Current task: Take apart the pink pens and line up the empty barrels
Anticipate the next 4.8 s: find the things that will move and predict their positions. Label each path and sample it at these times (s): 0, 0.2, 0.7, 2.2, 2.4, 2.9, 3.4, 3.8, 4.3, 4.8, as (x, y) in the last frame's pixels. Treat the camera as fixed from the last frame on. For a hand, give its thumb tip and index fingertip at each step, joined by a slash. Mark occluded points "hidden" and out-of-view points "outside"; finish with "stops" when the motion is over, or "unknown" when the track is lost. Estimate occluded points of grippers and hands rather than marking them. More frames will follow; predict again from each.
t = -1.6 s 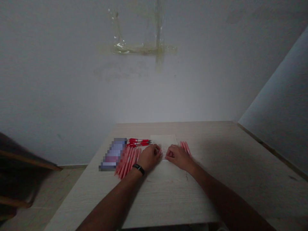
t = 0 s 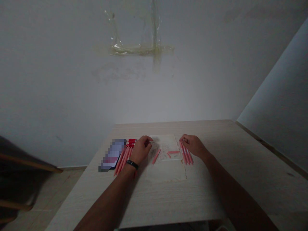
pink pen rear barrel: (156, 157) (156, 157) (156, 157) hidden hidden hidden hidden hidden (158, 150) (158, 152)
small pink pen clicker: (169, 155) (169, 155) (169, 155) (168, 153) (172, 148) (168, 148) (166, 151) (166, 152) (169, 149) (169, 149)
left hand: (149, 145)/(152, 142) (150, 144)/(152, 142) (153, 143)/(153, 143) (160, 151)/(162, 152) (160, 150)/(161, 151) (162, 150)/(163, 151) (164, 153)/(164, 153) (164, 154)/(164, 154) (157, 150)/(158, 147) (159, 151)/(157, 150)
right hand: (184, 142)/(181, 143) (184, 141)/(182, 141) (183, 138)/(184, 141) (170, 154)/(171, 155) (171, 151)/(172, 151) (169, 151)/(168, 150) (167, 153)/(167, 153) (167, 154)/(168, 154) (170, 151)/(170, 151) (170, 151)/(171, 151)

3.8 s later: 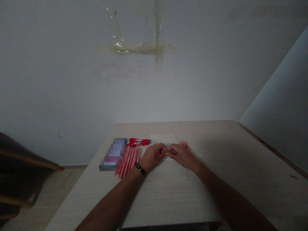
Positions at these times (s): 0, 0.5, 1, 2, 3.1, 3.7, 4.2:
left hand: (165, 154)/(165, 154) (158, 150)/(159, 147) (161, 151)/(158, 150) (167, 153)/(167, 152) (160, 149)/(161, 146) (162, 151)/(162, 148) (162, 151)/(161, 152)
right hand: (168, 155)/(169, 154) (171, 151)/(172, 151) (171, 151)/(172, 151) (171, 151)/(169, 150) (175, 148)/(172, 147) (178, 152)/(178, 154) (179, 156)/(179, 158)

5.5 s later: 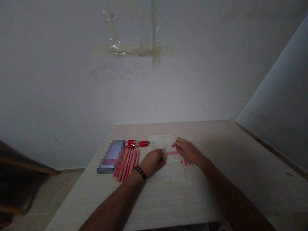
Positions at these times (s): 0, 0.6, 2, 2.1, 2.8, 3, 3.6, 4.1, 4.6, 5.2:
pink pen front barrel: (172, 153) (172, 153) (172, 153) (172, 153) (172, 153) (173, 153) (176, 143) (176, 143) (176, 144) (176, 146)
white ink refill: (171, 161) (171, 159) (168, 150) (168, 150) (167, 150) (165, 150) (164, 148) (165, 149) stops
left hand: (164, 163)/(165, 163) (161, 158)/(166, 159) (158, 155)/(161, 155) stops
right hand: (178, 147)/(173, 149) (178, 146)/(175, 147) (180, 149)/(176, 148) (179, 149)/(176, 149) (177, 152)/(174, 150) (175, 153)/(175, 153) (179, 145)/(178, 145) stops

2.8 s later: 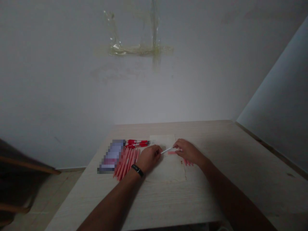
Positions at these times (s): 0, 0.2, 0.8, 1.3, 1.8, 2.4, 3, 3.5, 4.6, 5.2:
pink pen rear barrel: hidden hidden hidden hidden hidden hidden hidden hidden (162, 155) (158, 147)
pink pen front barrel: (173, 153) (173, 153) (176, 143) (176, 143) (176, 143) (176, 146) (170, 152) (171, 151) (173, 148) (174, 147)
left hand: (158, 155)/(162, 154) (158, 155)/(161, 154) (160, 153)/(159, 154) (159, 154)/(160, 154) (158, 154)/(160, 154) (158, 153)/(160, 153) (160, 154)/(163, 151) (163, 152)/(163, 144) (162, 155)/(161, 155) (160, 148)/(160, 147)
right hand: (177, 152)/(174, 149) (175, 152)/(174, 153) (179, 145)/(178, 144) (180, 144)/(178, 144) (180, 145)/(178, 144) (178, 146)/(178, 146) (171, 153)/(169, 152) (171, 152)/(171, 151) (174, 151)/(172, 150) (178, 149)/(175, 149)

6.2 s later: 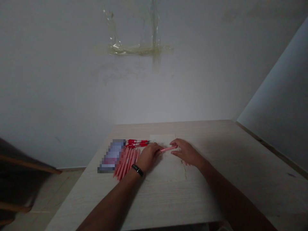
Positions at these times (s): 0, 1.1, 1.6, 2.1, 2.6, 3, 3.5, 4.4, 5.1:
pink pen rear barrel: (162, 150) (162, 151) (162, 152) (161, 152) (152, 144) (153, 145) stops
left hand: (161, 152)/(164, 151) (162, 152)/(165, 152) (162, 152)/(165, 152) (163, 153)/(165, 152) (163, 148)/(160, 147) stops
right hand: (173, 151)/(171, 146) (173, 149)/(176, 152) (173, 148)/(176, 154) (172, 148)/(174, 152) (174, 151)/(170, 149) stops

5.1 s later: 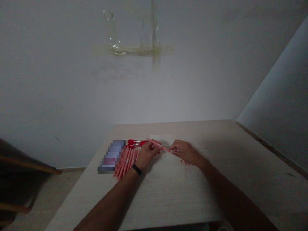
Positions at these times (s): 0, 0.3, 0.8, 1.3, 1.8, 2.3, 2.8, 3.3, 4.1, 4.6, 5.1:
pink pen rear barrel: (154, 143) (155, 144) (177, 140) (178, 143) (179, 143) (178, 145) (177, 145) (180, 141) (155, 141) stops
pink pen front barrel: (167, 150) (167, 150) (164, 146) (172, 151) (174, 151) (172, 152) (172, 152) (167, 138) (168, 146) stops
left hand: (163, 148)/(162, 146) (163, 149)/(163, 147) (163, 148)/(162, 148) (165, 168)/(166, 152) (165, 167)/(166, 151) (164, 167)/(166, 151) (165, 167)/(166, 151) (167, 162)/(167, 149) (158, 141)/(160, 143) (158, 141)/(161, 145) (158, 142)/(160, 146)
right hand: (172, 152)/(170, 151) (171, 155)/(169, 151) (177, 141)/(176, 141) (175, 144)/(176, 149) (175, 144)/(175, 150) (173, 147)/(174, 151) (173, 147)/(175, 151) (177, 142)/(179, 141) (174, 150)/(170, 147) (172, 155)/(172, 152) (173, 151)/(172, 151)

